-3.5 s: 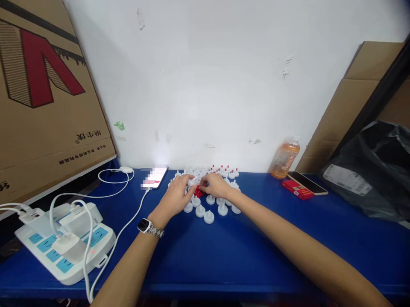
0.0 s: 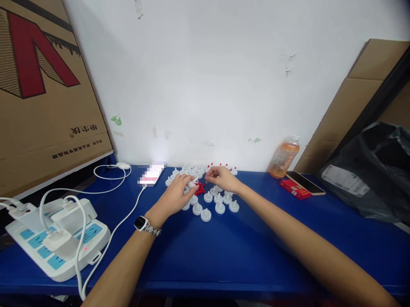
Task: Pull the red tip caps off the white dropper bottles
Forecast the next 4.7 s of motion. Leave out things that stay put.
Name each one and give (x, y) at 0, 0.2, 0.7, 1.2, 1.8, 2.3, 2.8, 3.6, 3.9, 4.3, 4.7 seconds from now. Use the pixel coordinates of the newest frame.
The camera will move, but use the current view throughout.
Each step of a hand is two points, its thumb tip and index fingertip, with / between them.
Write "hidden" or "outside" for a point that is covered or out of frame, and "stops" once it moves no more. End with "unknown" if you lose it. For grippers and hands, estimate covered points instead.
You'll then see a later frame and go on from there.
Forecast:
white dropper nozzle: (192, 183) (195, 185) (198, 186) (200, 182) (201, 182) (212, 180) hidden hidden hidden hidden hidden
white dropper nozzle: hidden hidden hidden hidden hidden hidden (188, 193) (191, 183) (193, 184) (201, 185) (199, 181)
red tip cap: hidden hidden hidden hidden hidden hidden hidden (200, 188) (204, 178) (204, 178) (204, 175)
left hand: (198, 187)/(197, 182) (200, 188)/(200, 186) (204, 190)/(203, 187) (204, 186)/(203, 178) (206, 186)/(200, 167) (201, 195)/(197, 197) (203, 194)/(202, 187) (197, 187)/(197, 181) (200, 187)/(199, 183) (206, 189)/(203, 190) (204, 186)/(201, 170)
right hand: (207, 180)/(206, 180) (207, 180)/(204, 177) (206, 176)/(204, 176) (204, 172)/(203, 175) (204, 175)/(206, 178) (213, 177)/(211, 177) (204, 186)/(207, 190) (206, 192)/(205, 196) (205, 179)/(204, 180) (203, 175)/(206, 180) (206, 171)/(207, 181)

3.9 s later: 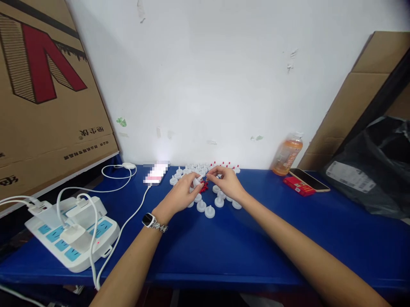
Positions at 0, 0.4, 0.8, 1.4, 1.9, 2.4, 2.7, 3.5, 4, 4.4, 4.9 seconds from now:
white dropper nozzle: (197, 182) (204, 182) (202, 178) (209, 178) (208, 175) hidden hidden hidden hidden hidden hidden
white dropper nozzle: hidden hidden hidden hidden hidden (196, 179) (195, 178) (196, 179) (203, 182) (204, 182) (214, 169)
red tip cap: hidden hidden hidden hidden hidden hidden hidden (208, 172) (208, 174) (206, 175) (216, 162)
left hand: (203, 184)/(202, 180) (209, 186)/(206, 187) (207, 183)/(204, 167) (199, 179)/(200, 180) (195, 178)/(197, 182) (201, 182)/(201, 180) (199, 181)/(199, 180) (201, 180)/(201, 181) (208, 185)/(208, 177) (207, 186)/(208, 176) (205, 182)/(202, 169)
right hand: (208, 176)/(207, 178) (206, 173)/(209, 177) (209, 168)/(210, 178) (209, 173)/(210, 174) (202, 168)/(203, 170) (208, 177)/(206, 179) (210, 183)/(209, 184) (208, 173)/(208, 171) (207, 173)/(211, 177) (206, 175)/(209, 179) (215, 166)/(216, 166)

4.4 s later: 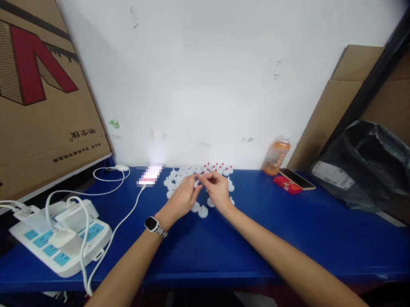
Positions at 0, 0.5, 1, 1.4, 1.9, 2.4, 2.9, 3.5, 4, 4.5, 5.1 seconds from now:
white dropper nozzle: (197, 183) (207, 170) (210, 178) hidden hidden hidden hidden hidden hidden hidden hidden
white dropper nozzle: hidden hidden hidden (183, 183) (190, 182) (189, 182) (189, 182) (197, 183) (198, 181) (196, 178) (205, 177)
red tip cap: (199, 177) (209, 163) hidden hidden hidden hidden hidden hidden hidden hidden hidden
left hand: (200, 187)/(201, 177) (198, 183)/(195, 171) (195, 182)/(196, 181) (190, 181)/(192, 181) (195, 184)/(195, 180) (195, 184)/(194, 183) (197, 184)/(195, 183) (202, 186)/(200, 185) (201, 184)/(200, 169) (200, 183)/(197, 165) (210, 212)/(204, 203)
right hand: (199, 176)/(201, 180) (208, 167)/(209, 167) (209, 175)/(207, 175) (197, 167)/(199, 167) (196, 172)/(196, 179) (202, 187)/(203, 190) (203, 176)/(200, 175) (201, 175)/(202, 179) (202, 174)/(202, 178) (199, 173)/(201, 176) (204, 175)/(204, 175)

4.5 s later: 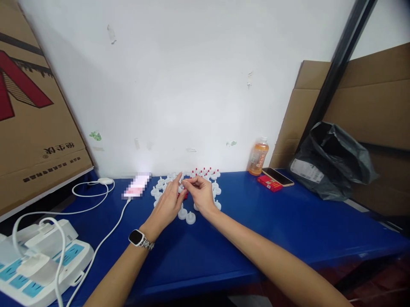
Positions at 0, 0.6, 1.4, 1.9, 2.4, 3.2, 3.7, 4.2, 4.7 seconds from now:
white dropper nozzle: (181, 186) (192, 184) hidden hidden hidden hidden hidden hidden hidden
white dropper nozzle: hidden hidden hidden (171, 194) (170, 187) (180, 191) (177, 189) (185, 180) (191, 183)
red tip cap: (183, 181) (192, 176) hidden hidden hidden hidden hidden hidden hidden
red tip cap: hidden hidden hidden hidden (184, 185) (183, 185) (179, 183) (185, 173) hidden
left hand: (185, 191)/(182, 173) (196, 219)/(191, 210) (177, 190)/(176, 197) (178, 190)/(177, 179) (173, 190)/(173, 186) (183, 195)/(185, 187) (182, 192)/(183, 183) (176, 189)/(176, 188) (179, 197)/(178, 199)
right hand: (183, 181)/(186, 183) (191, 182)/(191, 182) (188, 170)/(189, 167) (176, 176)/(180, 181) (182, 189)/(185, 190) (183, 185)/(184, 186) (181, 184)/(183, 188) (186, 176)/(185, 176) (191, 178)/(190, 178)

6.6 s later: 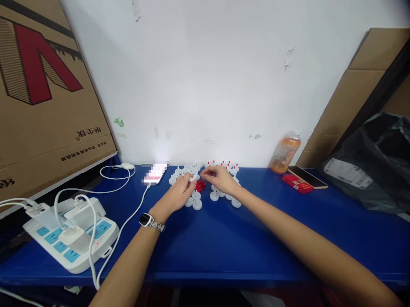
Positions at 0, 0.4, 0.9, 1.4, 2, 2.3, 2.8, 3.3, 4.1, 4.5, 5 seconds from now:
white dropper nozzle: (194, 178) (201, 181) (201, 180) (193, 172) (203, 166) (204, 165) hidden hidden hidden hidden hidden
white dropper nozzle: hidden hidden hidden hidden hidden hidden hidden (191, 183) (192, 181) (192, 181) (202, 182)
red tip cap: (201, 174) (203, 172) (200, 173) (194, 166) hidden hidden hidden hidden hidden hidden hidden
red tip cap: hidden hidden hidden hidden hidden hidden hidden hidden hidden (204, 186) (208, 172)
left hand: (196, 180)/(195, 185) (205, 184)/(203, 185) (204, 184)/(203, 184) (196, 177)/(193, 170) (199, 182)/(196, 184) (199, 182)/(197, 185) (198, 181)/(196, 184) (198, 180)/(195, 168) (195, 184)/(196, 179) (195, 184)/(197, 179) (206, 187)/(205, 180)
right hand: (202, 176)/(200, 177) (202, 170)/(205, 173) (201, 171)/(203, 177) (194, 166)/(198, 170) (205, 164)/(204, 165) (206, 162)/(205, 163) (198, 159)/(200, 159) (198, 166)/(199, 169) (204, 189)/(203, 190) (205, 190)/(206, 191) (208, 170)/(209, 174)

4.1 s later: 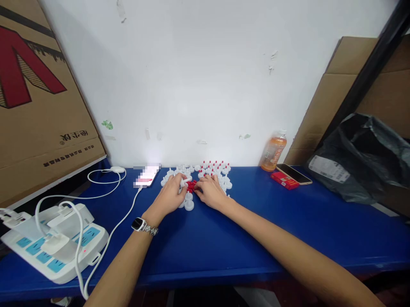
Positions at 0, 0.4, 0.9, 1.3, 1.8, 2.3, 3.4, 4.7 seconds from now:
white dropper nozzle: (184, 182) (184, 183) (194, 184) (194, 183) (193, 181) (195, 171) (197, 164) hidden
red tip cap: hidden (196, 188) (199, 174) (197, 176) (196, 174) (194, 165) hidden hidden
left hand: (187, 186)/(188, 181) (187, 186)/(188, 181) (197, 188)/(197, 182) (197, 186)/(196, 183) (198, 185)/(197, 179) (186, 179)/(183, 175) (188, 182)/(187, 184) (192, 184)/(191, 178)
right hand: (197, 190)/(196, 191) (197, 191)/(198, 192) (198, 172)/(200, 175) (197, 175)/(200, 177) (196, 176)/(199, 179) (196, 167)/(194, 167) (200, 163)/(198, 160) (193, 176)/(194, 183)

